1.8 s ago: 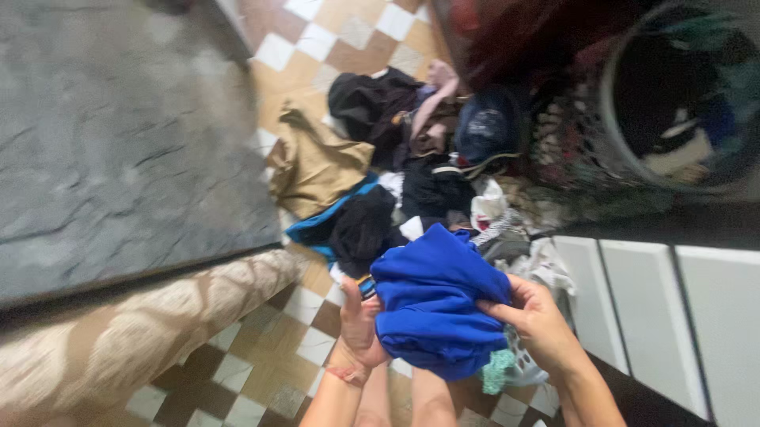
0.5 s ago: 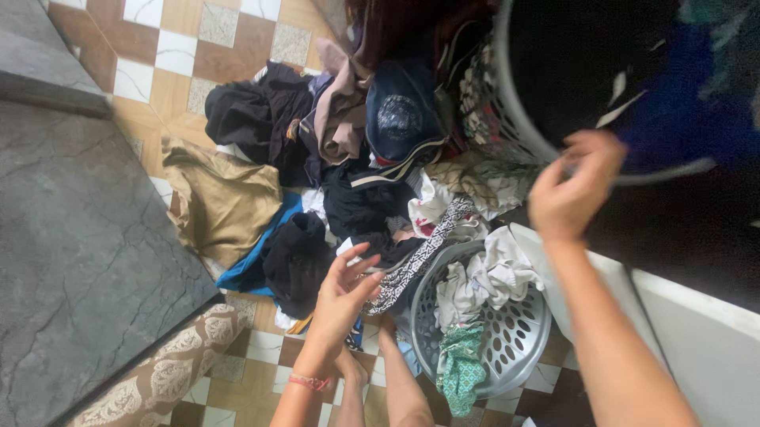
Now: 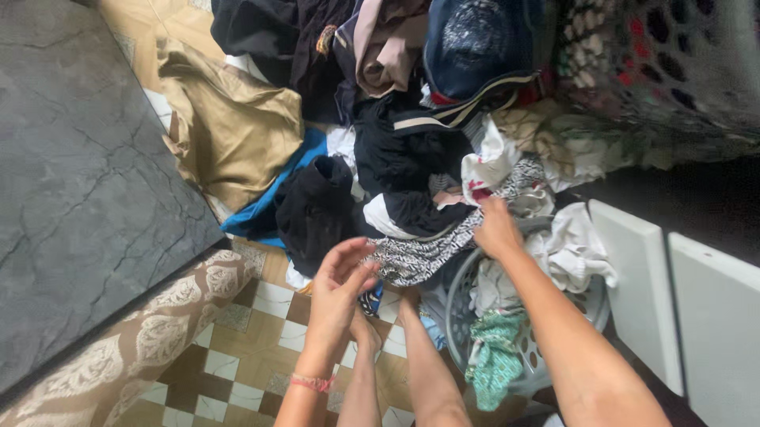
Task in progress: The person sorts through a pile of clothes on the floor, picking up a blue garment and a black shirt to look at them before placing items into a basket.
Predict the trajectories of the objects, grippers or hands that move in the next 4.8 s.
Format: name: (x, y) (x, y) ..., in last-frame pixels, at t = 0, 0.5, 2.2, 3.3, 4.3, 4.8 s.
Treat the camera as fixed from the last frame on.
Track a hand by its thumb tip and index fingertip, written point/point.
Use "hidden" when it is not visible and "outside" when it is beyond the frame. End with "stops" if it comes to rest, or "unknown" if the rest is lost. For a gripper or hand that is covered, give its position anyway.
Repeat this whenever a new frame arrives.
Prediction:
black AMIRI t-shirt: (418, 215) (418, 215) (418, 215) (382, 282) hidden hidden
left hand: (369, 262)/(363, 240) (368, 252)/(365, 236) outside (335, 323)/(348, 313) unknown
right hand: (477, 225)/(482, 198) (507, 150)/(517, 143) unknown

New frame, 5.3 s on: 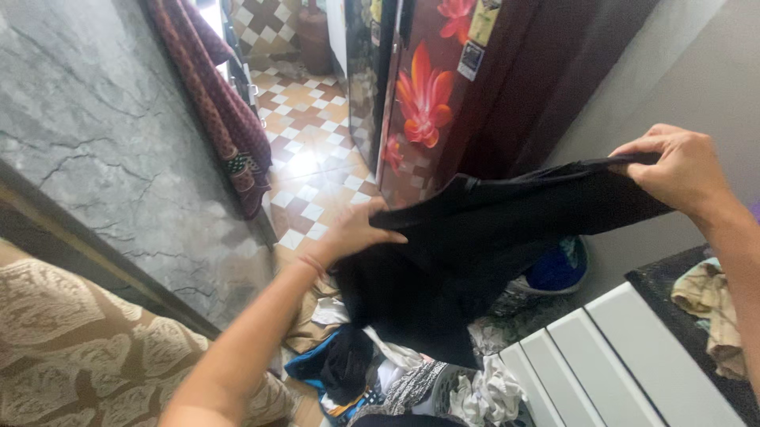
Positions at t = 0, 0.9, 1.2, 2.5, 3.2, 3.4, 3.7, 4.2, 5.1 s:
black AMIRI t-shirt: (463, 261) (497, 208) (456, 253) (349, 337) (359, 327) (360, 326) (362, 341) (368, 363) (400, 322)
left hand: (398, 240)/(385, 217) (365, 163)/(392, 156) (389, 178)/(411, 185) (315, 305)/(319, 305) (310, 329)/(326, 315) (303, 320)/(329, 309) (327, 327)/(342, 322) (358, 307)/(383, 310) (372, 268)/(382, 269)
right hand: (626, 165)/(616, 158) (655, 95)/(638, 87) (559, 182)/(544, 183) (372, 308)/(369, 309) (411, 322)/(403, 317) (413, 333)/(405, 326) (407, 349)/(396, 342) (375, 350)/(377, 325) (442, 270)/(428, 280)

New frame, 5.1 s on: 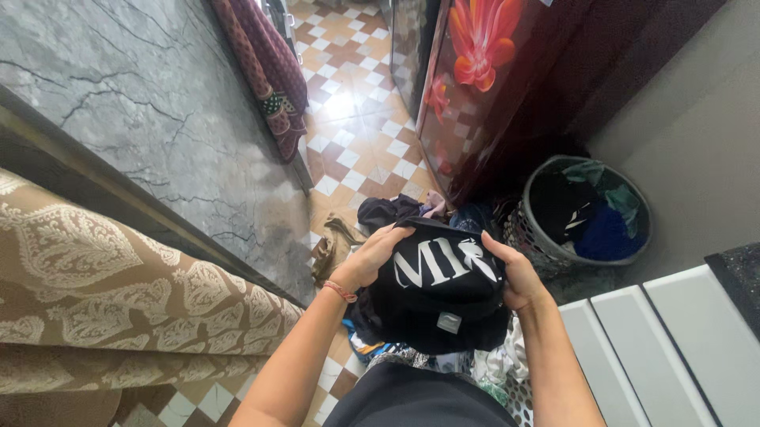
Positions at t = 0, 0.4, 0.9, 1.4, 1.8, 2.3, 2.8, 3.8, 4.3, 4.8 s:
black AMIRI t-shirt: (435, 288) (433, 282) (448, 269) (448, 266) (439, 258) (459, 248) (502, 221) (480, 267) (438, 245) (458, 215)
left hand: (407, 230)/(418, 231) (429, 239)/(425, 227) (419, 226)/(417, 231) (487, 215)/(492, 217) (428, 210)/(434, 192) (439, 238)/(413, 218) (384, 202)/(406, 213) (395, 209)/(400, 202) (446, 157)/(476, 162) (458, 151)/(473, 159)
right hand: (486, 237)/(469, 246) (505, 225)/(494, 227) (506, 216)/(504, 212) (457, 258)/(451, 247) (459, 245)/(458, 243) (495, 199)/(481, 195) (685, 171)/(664, 162) (547, 179)/(531, 182) (541, 195)/(535, 183) (456, 168)/(442, 162)

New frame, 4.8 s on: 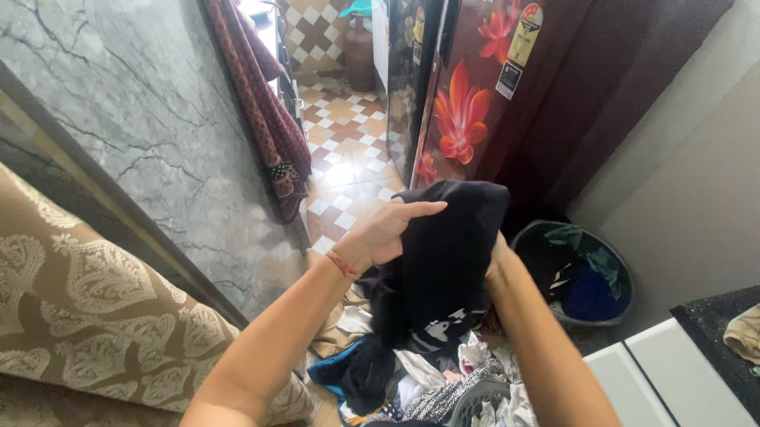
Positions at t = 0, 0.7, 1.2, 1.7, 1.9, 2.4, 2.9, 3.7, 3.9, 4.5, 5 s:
black AMIRI t-shirt: (442, 261) (453, 203) (437, 204) (440, 260) (395, 262) (421, 250) (447, 263) (428, 291) (444, 285) (469, 217) (469, 240)
left hand: (436, 205)/(450, 211) (384, 167)/(382, 161) (463, 159)/(446, 103) (437, 223)/(426, 236) (430, 173)/(429, 192) (399, 183)/(417, 185) (401, 271)/(399, 265) (494, 192)/(495, 198) (459, 184)/(462, 181) (388, 189)/(396, 199) (366, 206)/(363, 208)
right hand: (440, 223)/(428, 218) (644, 30)/(655, 23) (486, 93)/(485, 98) (499, 133)/(493, 132) (457, 209)/(461, 197) (455, 211)/(450, 212) (517, 176)/(517, 180) (438, 252)/(428, 253) (445, 249)/(436, 252) (639, 92)/(627, 103) (674, 133)/(669, 140)

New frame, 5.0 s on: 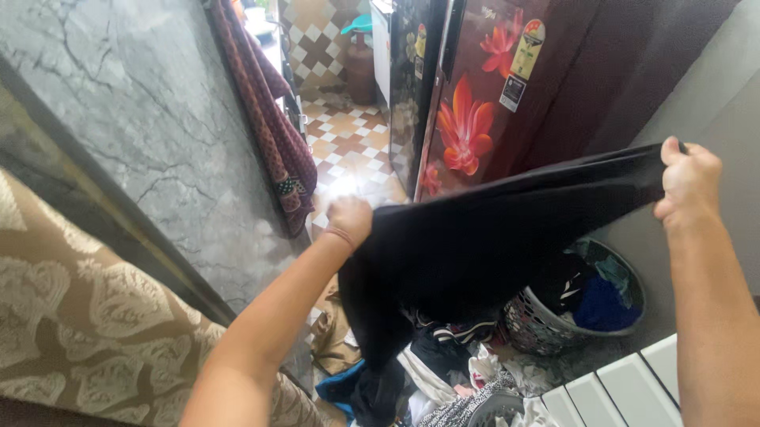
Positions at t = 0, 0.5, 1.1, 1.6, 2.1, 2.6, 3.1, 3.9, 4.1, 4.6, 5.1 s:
black AMIRI t-shirt: (469, 249) (429, 294) (438, 287) (458, 294) (434, 313) (455, 261) (418, 228) (462, 251) (462, 216) (449, 199) (518, 180)
left hand: (365, 217)/(363, 218) (426, 213)/(444, 232) (453, 170)/(475, 182) (473, 284)/(449, 276) (454, 254)/(456, 264) (286, 178)/(303, 183) (445, 130)/(453, 144) (346, 200)/(371, 157) (374, 200)/(368, 126) (356, 187)/(345, 97) (358, 116)/(346, 99)
right hand: (670, 138)/(666, 145) (562, 212)/(559, 191) (444, 293)/(435, 291) (457, 257)/(447, 254) (438, 283)/(429, 273) (618, 249)/(619, 245) (427, 222)/(445, 214) (513, 152)/(501, 135) (527, 103)/(522, 99) (579, 88)/(583, 71) outside

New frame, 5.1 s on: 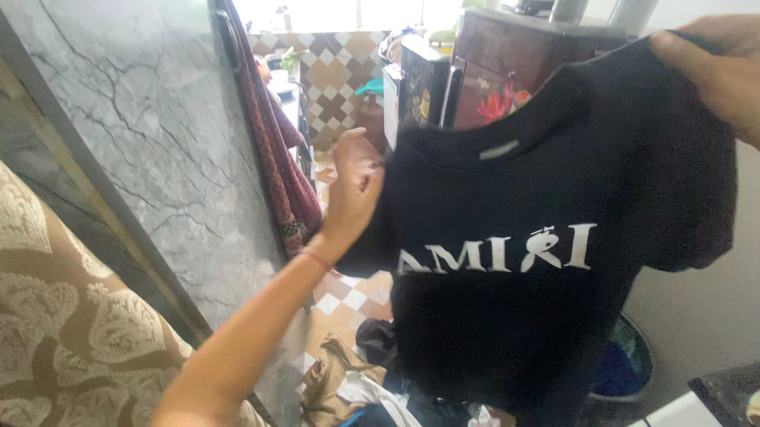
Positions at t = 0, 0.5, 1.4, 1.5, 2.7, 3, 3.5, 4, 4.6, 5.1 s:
black AMIRI t-shirt: (517, 243) (613, 286) (492, 329) (482, 333) outside outside outside outside outside outside
left hand: (380, 175)/(371, 161) (474, 322)/(471, 276) (367, 253)/(364, 246) (364, 263)/(355, 251) (213, 362)/(200, 342) (185, 408)/(189, 378) (122, 327)/(111, 307) (297, 279)/(313, 288) outside/(442, 374) outside/(357, 403)
right hand: (663, 54)/(652, 69) (658, 136)/(661, 134) (648, 251)/(646, 246) (641, 255)/(637, 259) (583, 346)/(580, 342) (625, 337)/(619, 332) (668, 345)/(667, 340) (593, 297)/(573, 299) outside/(419, 382) outside

